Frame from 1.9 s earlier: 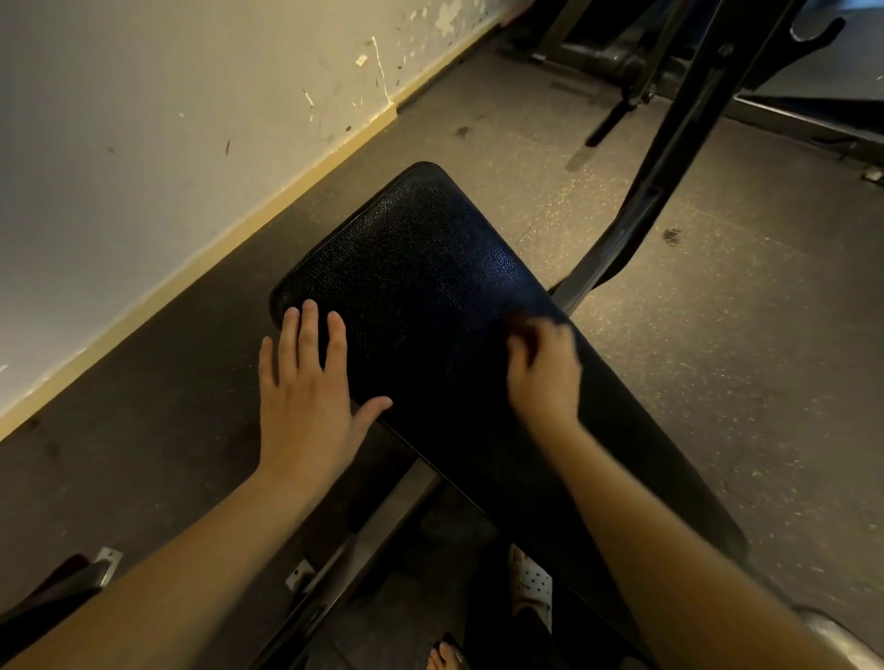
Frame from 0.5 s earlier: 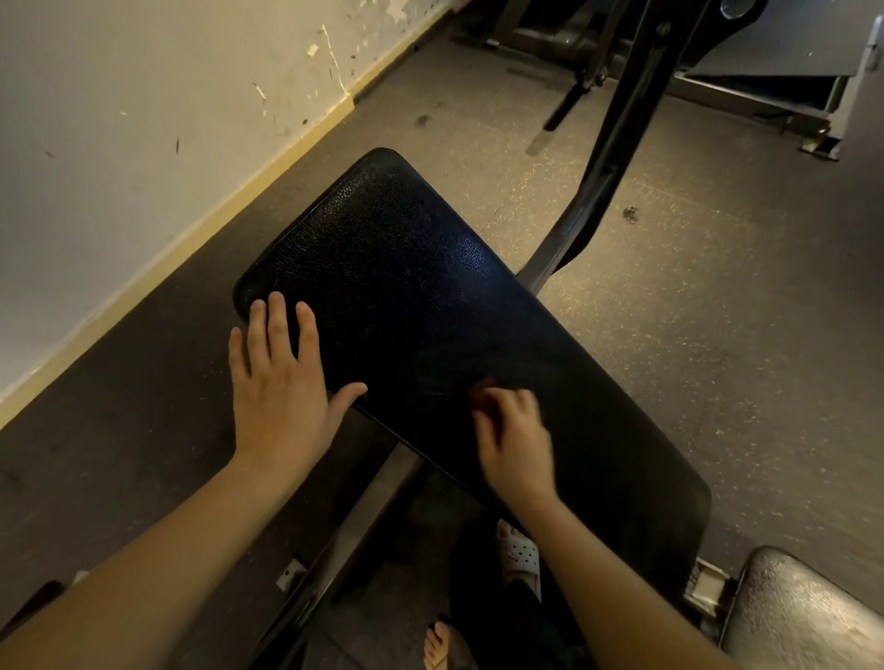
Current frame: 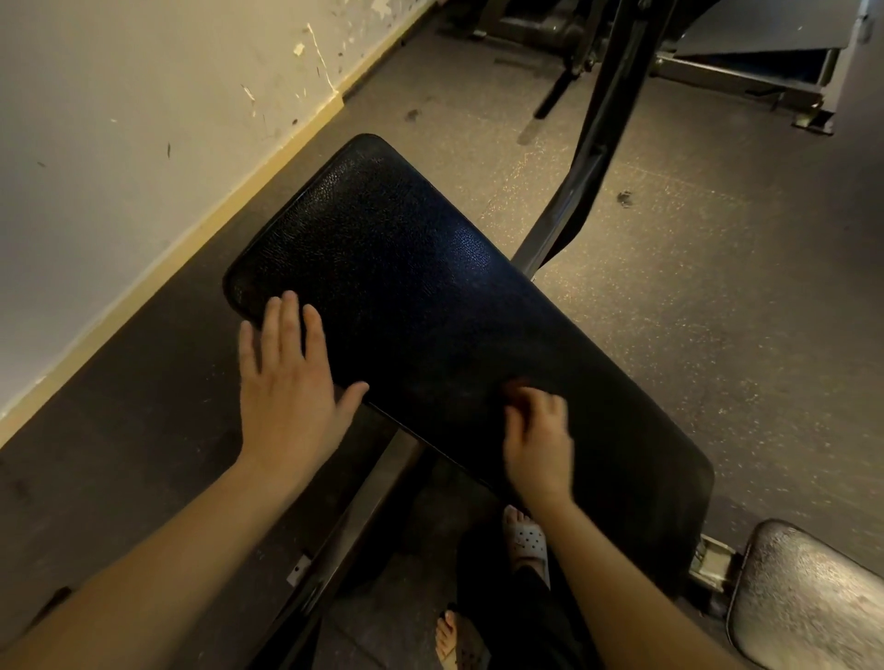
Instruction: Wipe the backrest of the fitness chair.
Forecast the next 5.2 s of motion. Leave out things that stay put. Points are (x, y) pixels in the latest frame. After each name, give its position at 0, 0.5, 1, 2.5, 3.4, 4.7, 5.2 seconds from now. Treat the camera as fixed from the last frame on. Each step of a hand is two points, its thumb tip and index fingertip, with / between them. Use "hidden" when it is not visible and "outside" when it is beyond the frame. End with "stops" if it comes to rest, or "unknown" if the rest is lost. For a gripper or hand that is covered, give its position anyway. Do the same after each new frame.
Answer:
dark red cleaning cloth: (517, 391) (491, 420) (462, 444) (454, 381) (501, 523) (551, 551) (574, 565)
left hand: (363, 380)/(306, 307) (354, 409)/(341, 335) (358, 428)/(344, 368) (452, 477)/(432, 446) (491, 520)/(476, 522) (554, 546)/(553, 549) (580, 559)/(580, 566)
right hand: (511, 408)/(519, 390) (489, 442)/(491, 415) (469, 464)/(460, 434) (463, 387)/(453, 369) (578, 494)/(570, 475) (578, 517)/(563, 488) (583, 520)/(568, 494)

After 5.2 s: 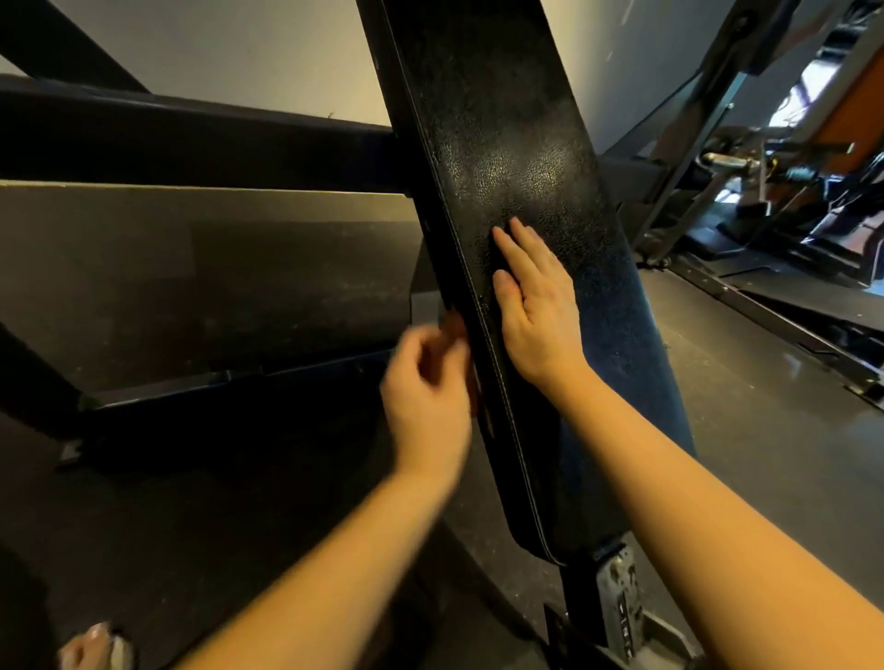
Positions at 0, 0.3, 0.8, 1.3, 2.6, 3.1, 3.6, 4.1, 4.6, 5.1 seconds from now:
dark red cleaning cloth: (450, 341) (434, 286) (429, 267) (402, 205) (458, 350) (483, 426) (469, 392) (476, 406) (453, 343) (406, 195)
left hand: (462, 349)/(458, 339) (445, 290)/(441, 281) (440, 275)/(434, 266) (414, 214)/(411, 201) (469, 358)/(466, 335) (498, 418)/(494, 400) (473, 377)/(468, 371) (479, 395)/(471, 392) (465, 341)/(459, 334) (416, 194)/(416, 181)
right hand: (500, 272)/(499, 231) (498, 270)/(498, 230) (501, 270)/(500, 231) (503, 269)/(500, 230) (503, 268)/(513, 232) (503, 269)/(514, 233) (501, 268)/(512, 235) (503, 268)/(512, 234) (504, 262)/(510, 236) (462, 136)/(471, 104)

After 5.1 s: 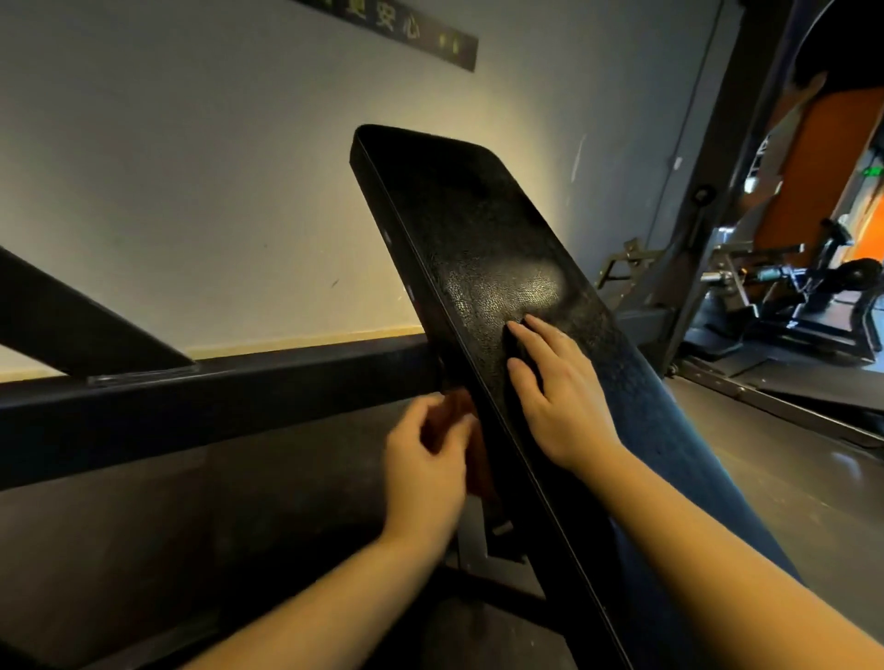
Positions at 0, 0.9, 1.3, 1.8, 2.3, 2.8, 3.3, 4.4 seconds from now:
dark red cleaning cloth: (463, 426) (451, 400) (438, 396) (416, 329) (420, 327) (454, 386) (493, 476) outside
left hand: (472, 420)/(473, 412) (456, 388)/(453, 385) (446, 372)/(444, 362) (414, 304)/(379, 296) (439, 336)/(422, 316) (464, 390)/(451, 375) (508, 465)/(492, 433) outside
right hand: (511, 357)/(510, 319) (513, 357)/(510, 319) (512, 357)/(510, 320) (515, 356)/(512, 319) (514, 355)/(514, 319) (514, 356)/(513, 321) (556, 453)/(553, 408) (576, 480)/(562, 432)

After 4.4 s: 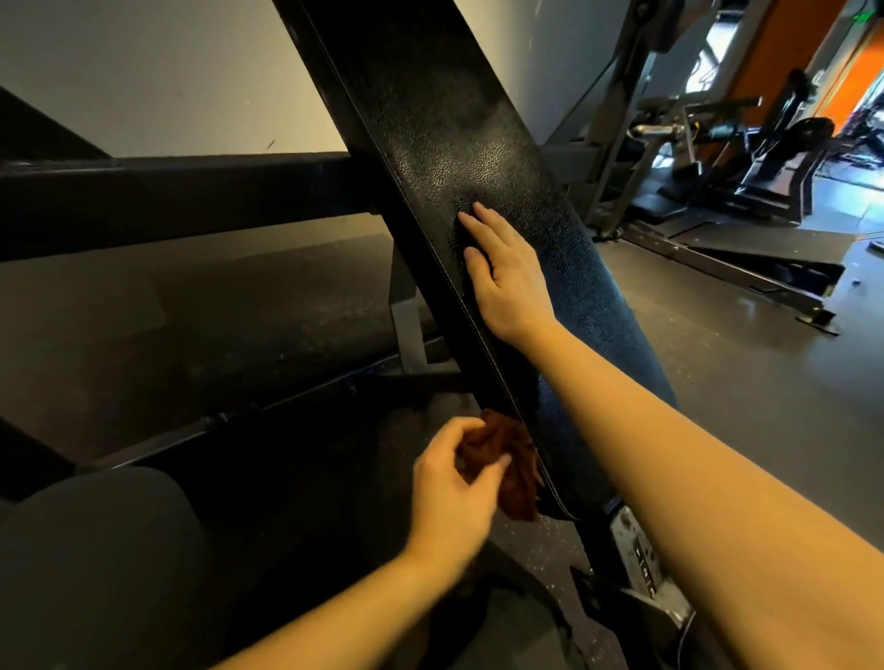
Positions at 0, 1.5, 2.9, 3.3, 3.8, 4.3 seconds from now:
dark red cleaning cloth: (506, 460) (301, 71) (314, 96) (320, 113) (310, 92) (289, 45)
left hand: (508, 458)/(501, 433) (278, 18)/(308, 54) (325, 87)/(324, 68) (331, 99)/(329, 82) (319, 78)/(318, 64) (296, 26)/(298, 13)
right hand: (468, 250)/(462, 219) (308, 89)/(306, 48) (339, 22)/outside stops

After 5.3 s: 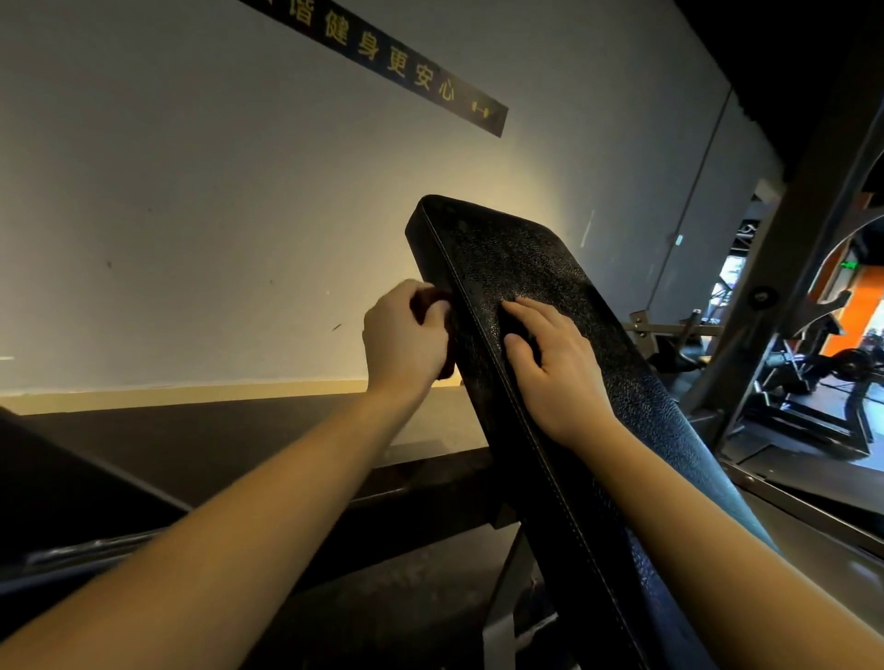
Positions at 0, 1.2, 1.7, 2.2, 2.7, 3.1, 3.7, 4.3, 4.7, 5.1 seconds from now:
dark red cleaning cloth: (435, 315) (431, 289) (473, 389) (476, 383) (469, 378) (488, 415) (462, 386) (506, 522) (521, 566) (541, 574)
left hand: (445, 301)/(446, 295) (433, 285)/(409, 259) (482, 397)/(479, 383) (478, 389)/(486, 375) (466, 385)/(483, 374) (481, 417)/(499, 402) (482, 379)/(473, 384) (508, 523)/(516, 498) (528, 565)/(544, 551) (552, 578)/(562, 569)

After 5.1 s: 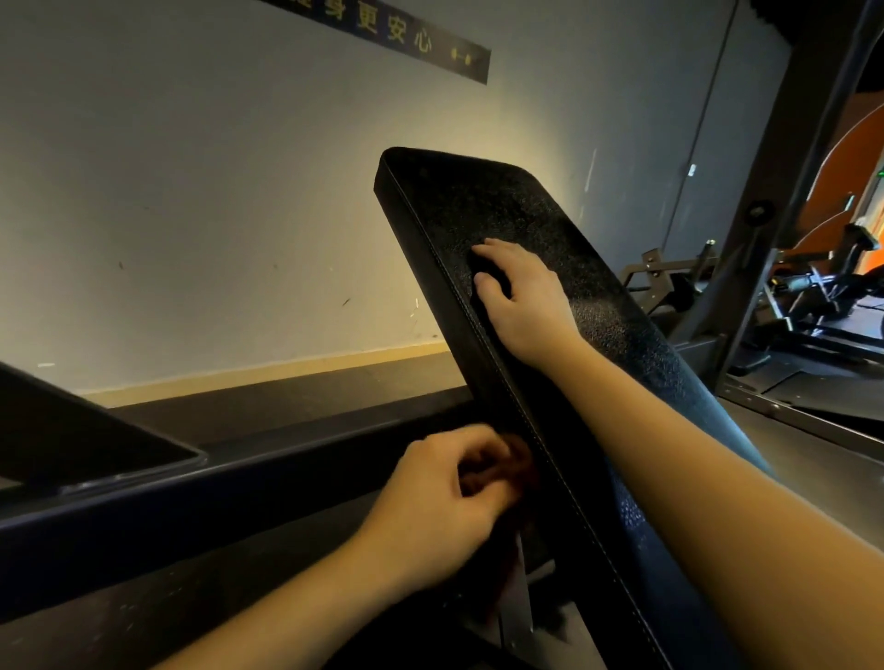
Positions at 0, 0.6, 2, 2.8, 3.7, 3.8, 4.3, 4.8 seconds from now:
dark red cleaning cloth: (506, 477) (399, 236) (380, 152) (479, 175) (477, 171) (490, 174) (498, 172) (482, 173)
left hand: (516, 479)/(523, 470) (394, 220)/(394, 211) (394, 153)/(407, 149) (479, 174)/(484, 179) (482, 168)/(488, 173) (491, 172)/(495, 179) (499, 170)/(502, 176) (488, 172)/(492, 175)
right hand: (481, 272)/(476, 243) (485, 275)/(479, 254) (475, 164)/(504, 161) stops

